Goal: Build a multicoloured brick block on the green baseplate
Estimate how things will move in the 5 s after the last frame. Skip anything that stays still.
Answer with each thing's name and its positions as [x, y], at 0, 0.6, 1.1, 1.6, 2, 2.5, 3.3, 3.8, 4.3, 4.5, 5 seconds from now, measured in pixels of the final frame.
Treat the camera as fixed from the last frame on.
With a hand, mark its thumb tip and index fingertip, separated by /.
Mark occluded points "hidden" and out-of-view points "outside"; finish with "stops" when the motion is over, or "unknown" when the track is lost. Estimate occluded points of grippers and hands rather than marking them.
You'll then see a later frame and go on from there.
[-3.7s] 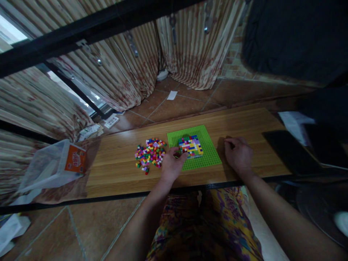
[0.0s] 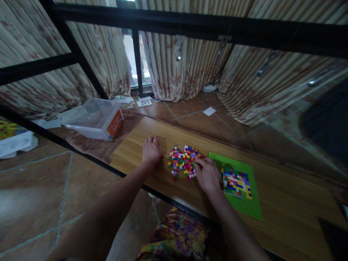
small pale brick: [194, 162] [199, 166] [241, 182] [229, 181] [228, 180] [228, 180] hidden hidden hidden hidden hidden
small magenta brick: hidden hidden hidden hidden hidden hidden [189, 180] [207, 184] [221, 188] [235, 185] [235, 183]
right hand: [197, 164]/[194, 163] [201, 168]/[198, 168] [244, 185]/[241, 183] [231, 181]/[227, 182] [230, 179]/[229, 181] [228, 179]/[229, 180] [191, 181]/[190, 182] [208, 187]/[207, 186] [223, 192]/[221, 185] [238, 191]/[234, 186] [237, 186]/[234, 183]

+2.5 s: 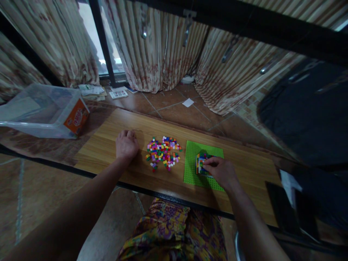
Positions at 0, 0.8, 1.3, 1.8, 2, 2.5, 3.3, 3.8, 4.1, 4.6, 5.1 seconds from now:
small magenta brick: hidden [168, 170] [184, 172] [195, 173] [207, 168] [208, 166] [206, 167] [208, 166] [207, 165] [208, 165] hidden
right hand: [202, 164]/[203, 165] [170, 171]/[169, 172] [184, 174]/[184, 174] [197, 176]/[195, 170] [209, 173]/[207, 170] [209, 169]/[207, 167] [207, 169]/[205, 168] [210, 166]/[209, 163] [208, 166]/[209, 164] [208, 166]/[209, 163] [189, 172]/[185, 170]

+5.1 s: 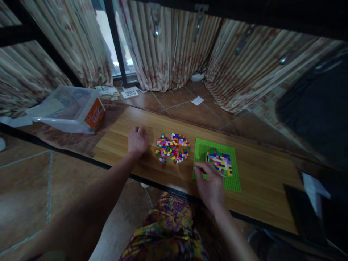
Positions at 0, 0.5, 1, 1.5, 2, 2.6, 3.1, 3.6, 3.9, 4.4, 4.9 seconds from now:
small light pink brick: [181, 159] [180, 160] [199, 168] [215, 164] [214, 163] [214, 163] [212, 163] [213, 163] [213, 164] [213, 164] hidden
right hand: [199, 167]/[194, 165] [182, 162]/[178, 160] [201, 169]/[198, 168] [217, 166]/[213, 163] [215, 165]/[212, 166] [214, 165]/[213, 166] [214, 164]/[212, 165] [215, 164]/[212, 167] [215, 165]/[211, 168] [216, 165]/[212, 169] [223, 168]/[215, 164]

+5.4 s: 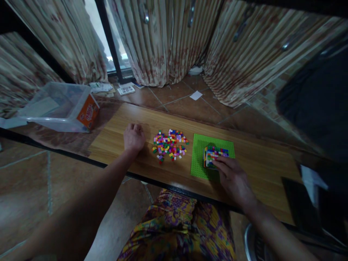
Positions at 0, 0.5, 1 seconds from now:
right hand: [220, 167]/[211, 164] [188, 168]/[182, 165] [157, 161]/[159, 156]

